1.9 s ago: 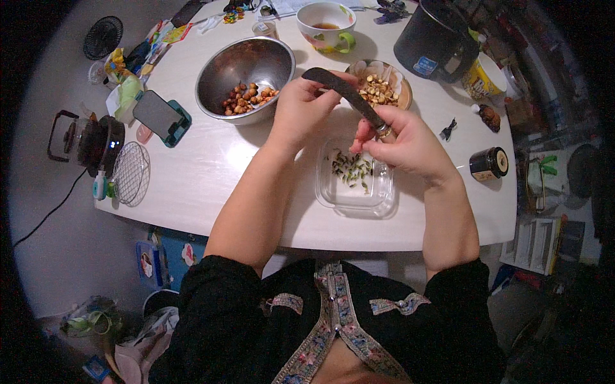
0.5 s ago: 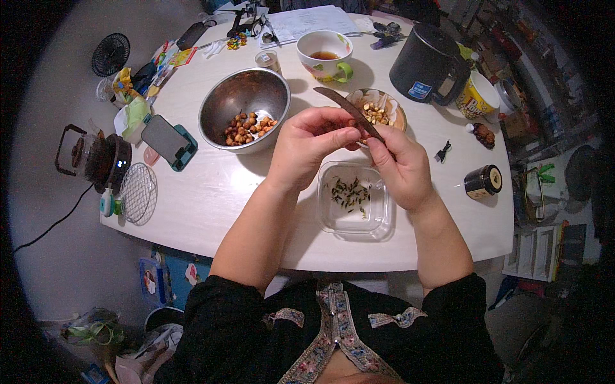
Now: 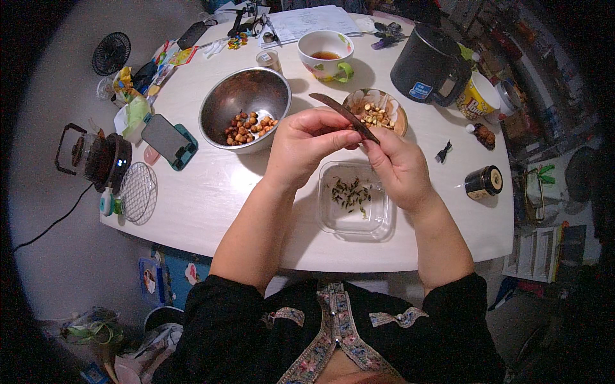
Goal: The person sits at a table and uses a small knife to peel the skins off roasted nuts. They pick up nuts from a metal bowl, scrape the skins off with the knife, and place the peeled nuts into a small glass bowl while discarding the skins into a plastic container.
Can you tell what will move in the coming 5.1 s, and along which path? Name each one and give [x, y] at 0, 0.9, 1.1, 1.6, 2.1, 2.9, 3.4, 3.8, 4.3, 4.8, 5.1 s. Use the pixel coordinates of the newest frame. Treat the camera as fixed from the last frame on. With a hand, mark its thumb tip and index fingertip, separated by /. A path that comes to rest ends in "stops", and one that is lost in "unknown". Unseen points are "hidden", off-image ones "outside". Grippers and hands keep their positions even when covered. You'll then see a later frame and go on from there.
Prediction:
small curved knife with wooden handle: [361, 127] [359, 122] [360, 120] [375, 117] [392, 118] [393, 118] [386, 120] [381, 122] [381, 122] [385, 118] [390, 115]
small round brown nut: [357, 131] [359, 126] [359, 124] [363, 124] [370, 138] [364, 132] [362, 136] [361, 137] [358, 140] [363, 141] [367, 137]
left hand: [352, 138]/[352, 127] [354, 130]/[359, 118] [354, 130]/[358, 115] [359, 131]/[363, 113] [367, 143]/[369, 117] [360, 131]/[364, 122] [357, 135]/[360, 127] [360, 141]/[357, 131] [357, 140]/[355, 132] [354, 140]/[356, 136] [354, 131]/[356, 127]
right hand: [367, 146]/[363, 137] [368, 141]/[368, 129] [367, 138]/[367, 127] [371, 134]/[371, 128] [378, 131]/[377, 127] [373, 134]/[372, 127] [370, 138]/[371, 134] [364, 142]/[368, 136] [363, 145]/[368, 138] [370, 142]/[371, 138] [377, 137]/[376, 131]

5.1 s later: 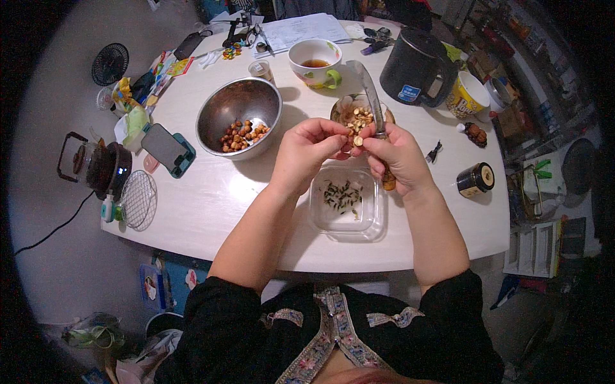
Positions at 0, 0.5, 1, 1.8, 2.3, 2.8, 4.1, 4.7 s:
small curved knife with wooden handle: [378, 119] [397, 107] [400, 103] [367, 120] [347, 138] [344, 139] [337, 133] [351, 126]
small round brown nut: hidden hidden hidden [337, 122] [336, 137] [341, 139] [338, 135] [340, 128]
left hand: [343, 136]/[346, 131] [342, 166]/[342, 163] [324, 155]/[331, 148] [329, 126]/[335, 117] [326, 136]/[331, 124] [331, 141]/[328, 134] [331, 135]/[335, 128] [330, 130]/[340, 119]
right hand: [365, 141]/[365, 135] [381, 123]/[384, 119] [382, 122]/[388, 121] [367, 138]/[363, 139] [353, 156]/[355, 146] [350, 156]/[352, 147] [347, 148]/[349, 137] [354, 141]/[354, 133]

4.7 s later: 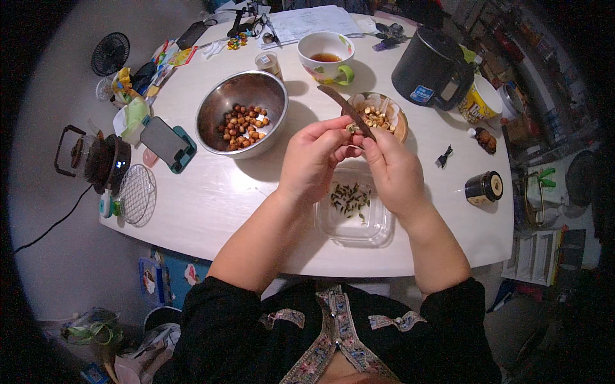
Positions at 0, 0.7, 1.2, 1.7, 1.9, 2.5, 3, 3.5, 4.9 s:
small curved knife with wooden handle: [363, 127] [406, 114] [389, 127] [384, 130] [389, 127] [405, 114] [365, 143] [355, 153] [389, 124]
small round brown nut: [352, 129] [371, 137] [371, 137] [371, 138] [372, 140] [362, 133] hidden hidden hidden
small round brown nut: hidden [298, 142] [298, 142] [298, 142] [298, 142] hidden hidden hidden [350, 124]
left hand: [341, 130]/[352, 119] [362, 138]/[370, 127] [361, 140]/[368, 125] [361, 145]/[368, 131] [362, 145]/[369, 134] [355, 132]/[364, 124] [352, 132]/[360, 118] [314, 128]/[318, 117] [343, 126]/[353, 115]
right hand: [366, 143]/[367, 135] [380, 135]/[384, 128] [376, 142]/[378, 131] [375, 143]/[380, 135] [375, 144]/[381, 140] [385, 143]/[386, 137] [367, 179]/[364, 172] [356, 185]/[358, 178] [369, 156]/[371, 139]

